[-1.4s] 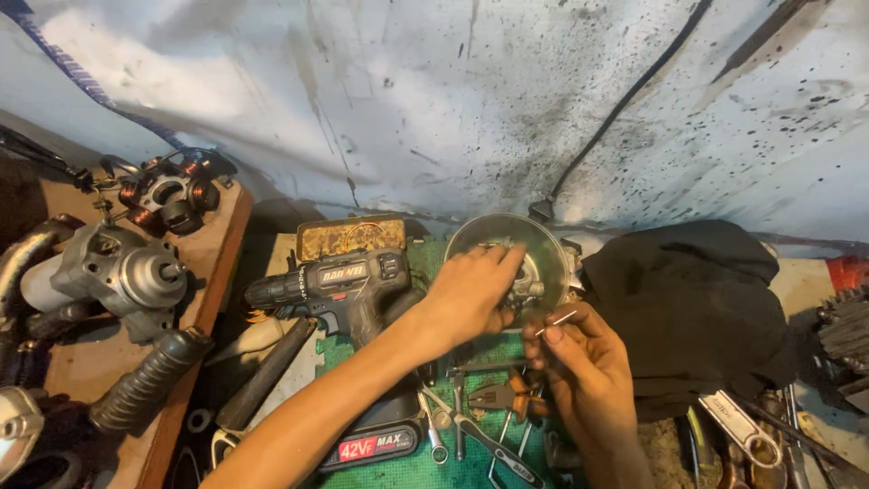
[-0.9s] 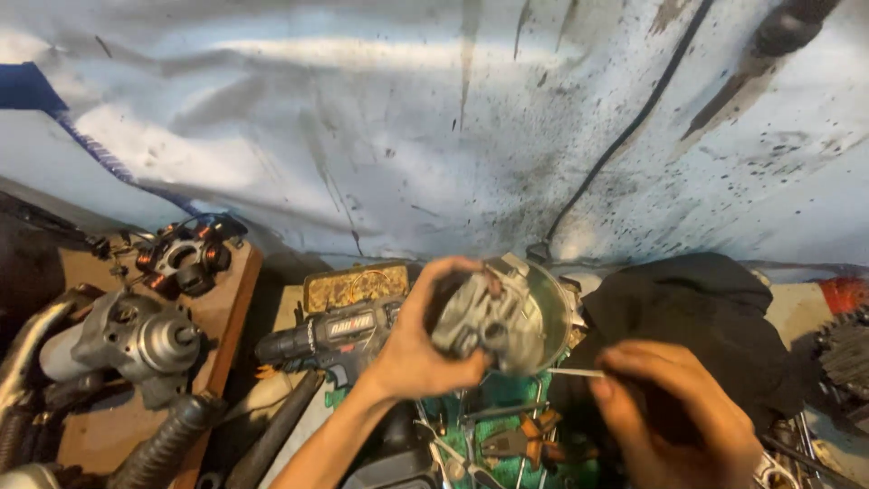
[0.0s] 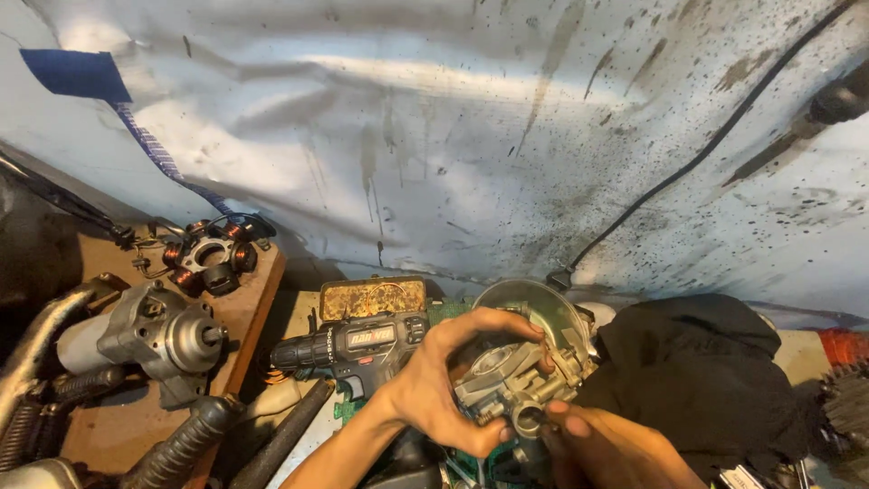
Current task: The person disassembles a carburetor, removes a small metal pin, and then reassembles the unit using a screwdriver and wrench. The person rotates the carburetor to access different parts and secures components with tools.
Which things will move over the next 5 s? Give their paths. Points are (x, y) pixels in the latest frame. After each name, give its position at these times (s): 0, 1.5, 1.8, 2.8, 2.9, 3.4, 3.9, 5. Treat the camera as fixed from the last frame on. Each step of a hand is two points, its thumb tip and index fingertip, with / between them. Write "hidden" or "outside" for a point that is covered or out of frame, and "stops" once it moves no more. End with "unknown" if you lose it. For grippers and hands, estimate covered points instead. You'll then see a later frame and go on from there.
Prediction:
silver carburetor body: (513, 380) (505, 374) (501, 378) (453, 358) (451, 364) (465, 382) (474, 383) (479, 380)
left hand: (500, 430)/(532, 336) (504, 416)/(527, 328) (503, 417)/(527, 325) (414, 332)/(455, 284) (413, 339)/(456, 288) (431, 368)/(478, 317) (445, 369)/(486, 320) (468, 371)/(500, 320)
right hand: (569, 444)/(568, 410) (551, 434)/(541, 390) (554, 446)/(544, 388) (547, 374)/(545, 347) (547, 377)/(542, 346) (570, 355)/(556, 324) (528, 348)/(526, 326) (560, 411)/(619, 386)

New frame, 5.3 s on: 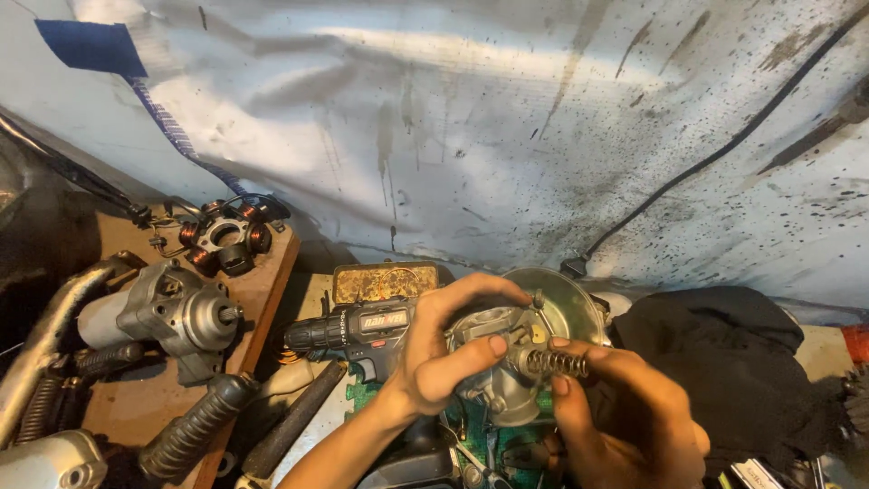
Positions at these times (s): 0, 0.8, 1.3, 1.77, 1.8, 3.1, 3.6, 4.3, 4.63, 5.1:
silver carburetor body: (497, 363) (495, 360) (497, 357) (497, 345) (498, 345) (478, 342) (474, 341) (472, 342) (490, 355) (518, 387)
metal coil spring: (554, 363) (548, 374) (542, 357) (529, 349) (528, 350) hidden hidden hidden hidden hidden
carburetor cap with bent tube: hidden hidden hidden hidden hidden hidden hidden hidden (598, 305) (619, 368)
left hand: (495, 351)/(520, 303) (495, 357)/(517, 302) (495, 347)/(514, 296) (530, 371)/(529, 299) (530, 370)/(531, 303) (470, 334)/(472, 300) (461, 332)/(464, 296) (424, 327)/(443, 290) (460, 338)/(479, 305) (555, 371)/(547, 348)
right hand: (562, 378)/(608, 348) (548, 397)/(571, 331) (552, 370)/(568, 345) (542, 374)/(553, 348) (541, 374)/(551, 347) (547, 347)/(539, 320) (561, 358)/(543, 338) (534, 317)/(536, 293) (603, 312)/(604, 291) (619, 377)/(636, 350)

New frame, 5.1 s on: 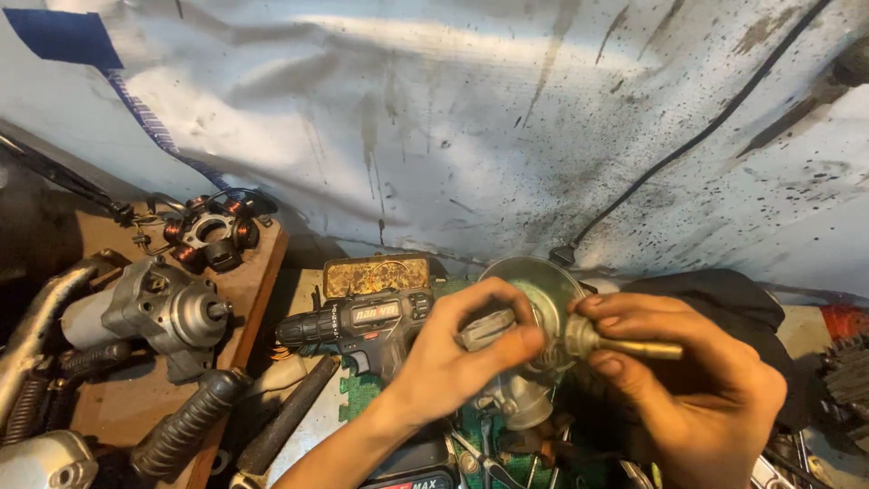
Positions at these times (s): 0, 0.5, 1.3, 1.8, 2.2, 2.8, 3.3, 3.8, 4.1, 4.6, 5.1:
silver carburetor body: (502, 364) (488, 339) (480, 335) (471, 337) (474, 341) (478, 337) (475, 333) (484, 346) (501, 340) (480, 336) (478, 316)
carburetor cap with bent tube: (600, 341) (580, 351) (560, 341) (544, 340) (535, 344) (537, 354) (530, 367) (541, 366) (554, 362) (535, 331) (526, 317)
left hand: (537, 347)/(531, 325) (510, 316)/(508, 303) (505, 318)/(501, 301) (500, 318)/(494, 299) (493, 330)/(488, 301) (465, 346)/(486, 296) (482, 373)/(506, 321) (463, 322)/(496, 305) (474, 329)/(501, 301) (461, 292)/(490, 286) (468, 287)/(474, 275)
right hand: (600, 349)/(617, 322) (581, 363)/(593, 336) (562, 351)/(567, 333) (539, 348)/(552, 324) (532, 346)/(546, 316) (531, 371)/(539, 338) (548, 371)/(547, 372) (525, 381)/(548, 332) (514, 356)/(547, 339) (503, 348)/(524, 304) (495, 309)/(520, 308)

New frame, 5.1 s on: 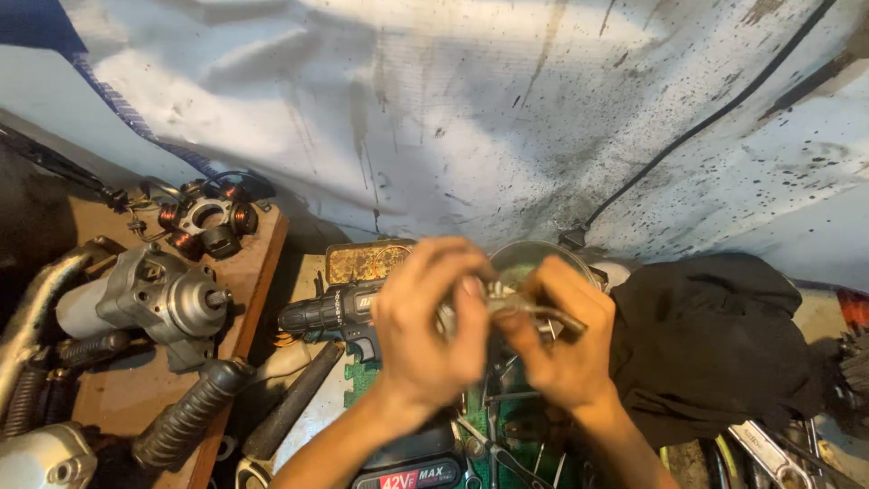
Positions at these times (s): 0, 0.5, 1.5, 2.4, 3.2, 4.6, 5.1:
silver carburetor body: (482, 310) (465, 296) (480, 358) (441, 303) (444, 296) (460, 304) (489, 308)
carburetor cap with bent tube: (532, 310) (527, 289) (535, 332) (437, 234) (443, 226) (450, 203) (485, 202)
slotted metal choke shaft: (540, 315) (540, 315) (540, 315) (540, 315) (540, 315) hidden (599, 291)
left hand: (472, 280)/(478, 267) (491, 273)/(492, 261) (490, 282)/(511, 287) (428, 246)/(447, 241) (428, 232)/(442, 238) (416, 236)/(465, 239) (457, 256)/(481, 230)
right hand: (499, 302)/(525, 300) (492, 304)/(521, 285) (483, 318)/(520, 320) (552, 336)/(551, 303) (563, 298)/(575, 280) (565, 315)/(564, 270) (619, 299)/(687, 288)

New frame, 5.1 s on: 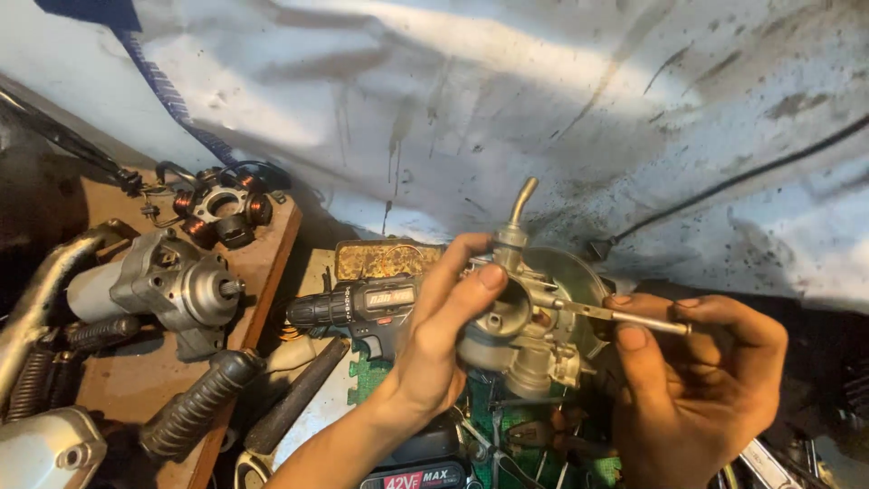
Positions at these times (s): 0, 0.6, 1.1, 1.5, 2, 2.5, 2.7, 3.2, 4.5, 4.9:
silver carburetor body: (513, 323) (526, 284) (519, 301) (511, 298) (514, 298) (515, 301) (516, 301) (516, 303) (490, 298) (472, 286)
carburetor cap with bent tube: (515, 224) (529, 187) (519, 196) (500, 198) (502, 194) (513, 205) (520, 208) (518, 208) (497, 210) (475, 196)
slotted metal choke shaft: (625, 318) (629, 276) (630, 282) (619, 271) (608, 274) (573, 280) (578, 280) (579, 280) (546, 297) (521, 271)
left hand: (488, 274)/(506, 249) (509, 245)/(519, 212) (507, 250)/(516, 211) (508, 270)/(505, 218) (494, 249)/(508, 213) (504, 260)/(511, 219) (473, 246)/(510, 232) (471, 252)/(507, 218) (489, 279)/(492, 205) (467, 258)/(472, 195)
right hand: (633, 322)/(695, 317) (639, 276)/(687, 277) (643, 280)/(703, 274) (625, 281)/(657, 266) (620, 275)/(643, 263) (583, 293)/(591, 249) (589, 292)/(603, 257) (586, 288)/(602, 265) (599, 291)/(603, 268) (576, 340)/(566, 317)

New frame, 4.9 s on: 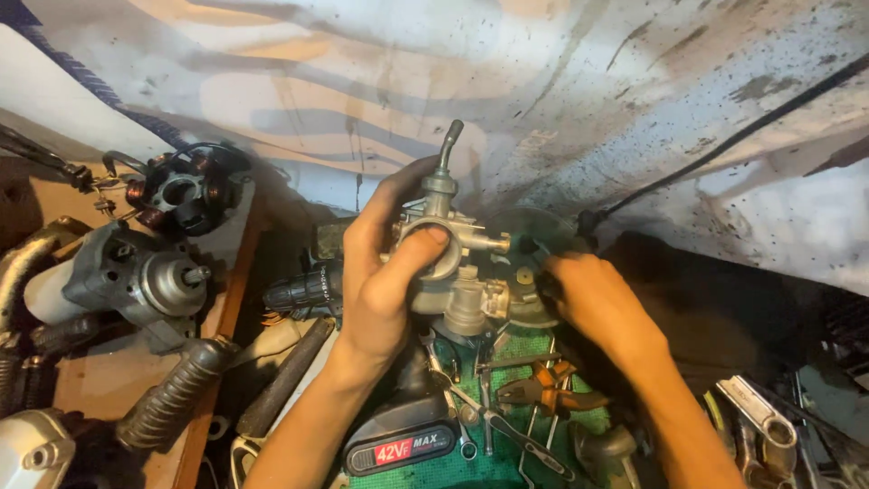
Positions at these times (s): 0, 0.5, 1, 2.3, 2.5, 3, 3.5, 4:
silver carburetor body: (445, 266) (451, 276) (499, 314) (480, 292) (486, 291) (481, 299) (462, 293) (451, 291)
carburetor cap with bent tube: (443, 168) (449, 175) (513, 219) (472, 191) (474, 191) (478, 195) (452, 190) (443, 183)
slotted metal choke shaft: (500, 243) (505, 253) (572, 317) (542, 270) (542, 272) (545, 282) (522, 274) (512, 272)
left hand: (437, 239)/(440, 167) (439, 243)/(444, 171) (500, 304)/(501, 212) (475, 272)/(465, 188) (475, 272)/(464, 187) (474, 279)/(469, 194) (448, 274)/(448, 189) (434, 272)/(439, 183)
right hand: (565, 300)/(554, 278) (547, 304)/(542, 287) (534, 312)/(526, 288) (523, 295)/(521, 272) (530, 299)/(533, 285) (519, 294)/(504, 284) (531, 298)/(520, 277) (564, 263)/(563, 241)

